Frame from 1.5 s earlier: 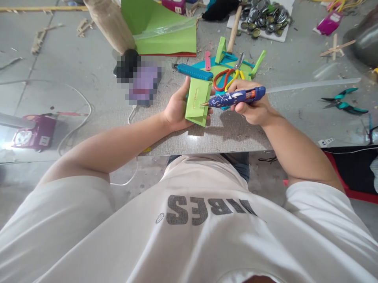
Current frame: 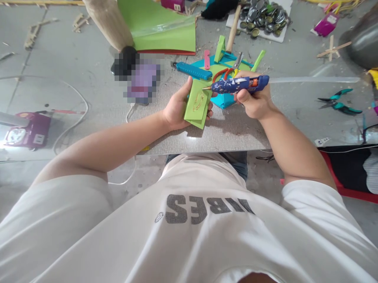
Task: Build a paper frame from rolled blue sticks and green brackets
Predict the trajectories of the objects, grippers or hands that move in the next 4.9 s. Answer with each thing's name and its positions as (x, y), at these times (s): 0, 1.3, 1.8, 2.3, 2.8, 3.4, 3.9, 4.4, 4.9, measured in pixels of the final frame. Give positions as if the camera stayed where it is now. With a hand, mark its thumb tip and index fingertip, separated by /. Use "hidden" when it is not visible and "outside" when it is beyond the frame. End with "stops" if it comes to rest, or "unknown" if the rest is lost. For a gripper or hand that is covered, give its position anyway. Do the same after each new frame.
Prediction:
folded green paper piece: (198, 103) (196, 99) (197, 99) (198, 98) (191, 93) (192, 95) (194, 97) (185, 88) (192, 95)
blue hot glue gun: (239, 85) hidden (294, 82) stops
folded blue paper piece: (222, 101) (222, 101) (219, 98) (232, 88) (221, 108) (222, 118) (223, 108) (216, 83) (211, 89)
left hand: (193, 78)/(215, 94) (187, 72)/(211, 87) (190, 73)/(212, 85) (188, 73)/(212, 85) (179, 70)/(207, 79) (172, 70)/(205, 84) (180, 73)/(206, 83) (162, 63)/(188, 75) (169, 66)/(196, 75)

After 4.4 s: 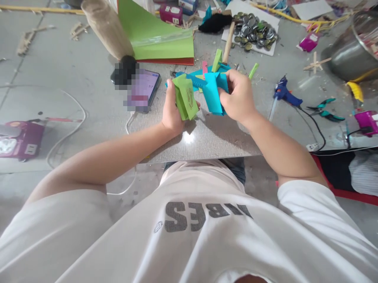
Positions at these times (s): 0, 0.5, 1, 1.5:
folded green paper piece: (185, 97) (192, 103) stops
folded blue paper piece: (215, 93) (210, 98) stops
left hand: (163, 74)/(189, 85) (171, 77)/(196, 85) (172, 76)/(198, 83) (175, 81)/(198, 92)
right hand: (209, 87)/(219, 91) (203, 93)/(205, 92) stops

